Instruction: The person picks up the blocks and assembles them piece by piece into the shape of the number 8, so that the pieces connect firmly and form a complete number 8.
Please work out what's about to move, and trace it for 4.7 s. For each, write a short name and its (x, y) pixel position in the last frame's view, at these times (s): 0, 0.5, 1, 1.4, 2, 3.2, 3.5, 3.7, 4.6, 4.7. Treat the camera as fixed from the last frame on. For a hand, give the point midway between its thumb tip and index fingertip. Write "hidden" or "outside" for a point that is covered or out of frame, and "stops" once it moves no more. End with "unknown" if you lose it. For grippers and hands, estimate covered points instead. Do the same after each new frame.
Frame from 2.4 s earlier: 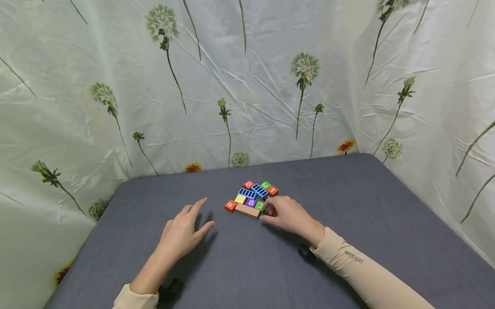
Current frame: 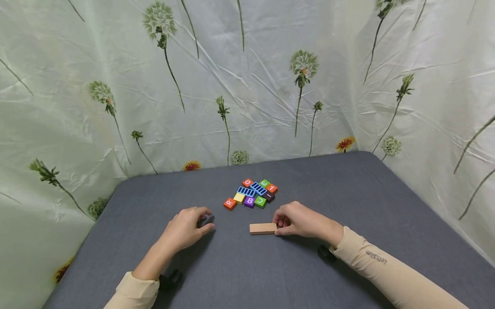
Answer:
red letter R block: (230, 203) (230, 203) (230, 204) (230, 204) (232, 209) (244, 222) stops
left hand: (211, 223) (219, 212) (225, 211) (226, 209) (226, 214) (237, 227) stops

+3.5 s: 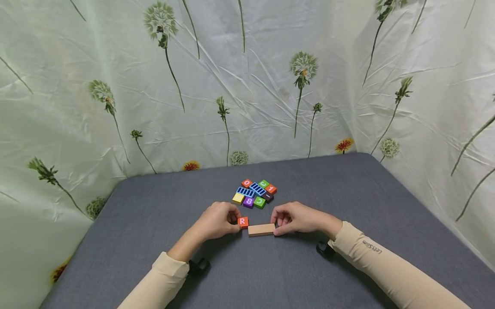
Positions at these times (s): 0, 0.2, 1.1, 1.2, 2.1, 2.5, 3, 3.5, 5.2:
green letter C block: (259, 203) (259, 203) (259, 203) (259, 203) (260, 205) (263, 207) (268, 206) (272, 202) (273, 210)
right hand: (272, 231) (272, 231) (266, 209) (264, 206) (260, 205) (263, 208) (268, 209) (272, 205) (274, 213)

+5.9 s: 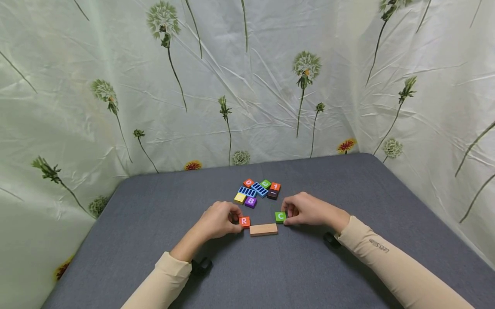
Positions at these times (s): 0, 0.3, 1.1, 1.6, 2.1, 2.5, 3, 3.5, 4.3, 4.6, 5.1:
left hand: (238, 227) (238, 227) (238, 227) (237, 227) (237, 226) (237, 226) (231, 211) (235, 201) stops

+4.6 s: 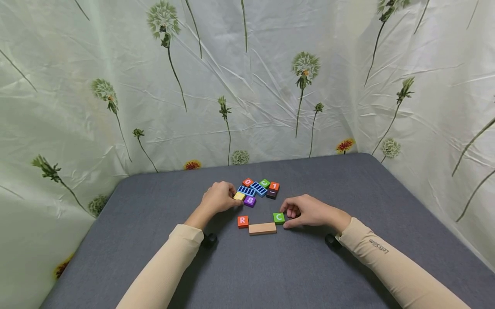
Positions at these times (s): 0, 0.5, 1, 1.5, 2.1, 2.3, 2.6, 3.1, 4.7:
yellow block: (239, 197) (237, 196) (234, 197) (230, 198) (238, 203) (239, 209) (242, 225) (244, 238) (245, 241)
left hand: (236, 202) (232, 202) (229, 202) (224, 203) (232, 209) (233, 215) (234, 229) (237, 243) (237, 245)

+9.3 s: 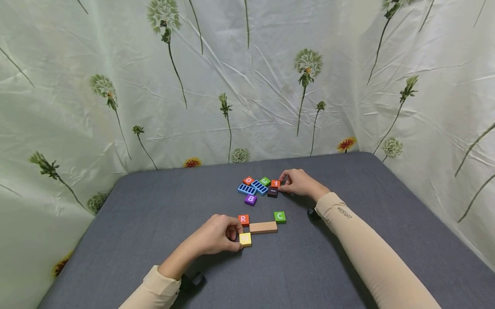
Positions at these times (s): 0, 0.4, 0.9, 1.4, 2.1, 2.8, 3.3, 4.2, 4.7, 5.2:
red number 1 block: (275, 184) (277, 186) (282, 187) (286, 189) (286, 196) (287, 211) (285, 222) (285, 233) stops
right hand: (277, 186) (280, 188) (285, 190) (289, 191) (290, 199) (291, 215) (290, 226) (290, 236) stops

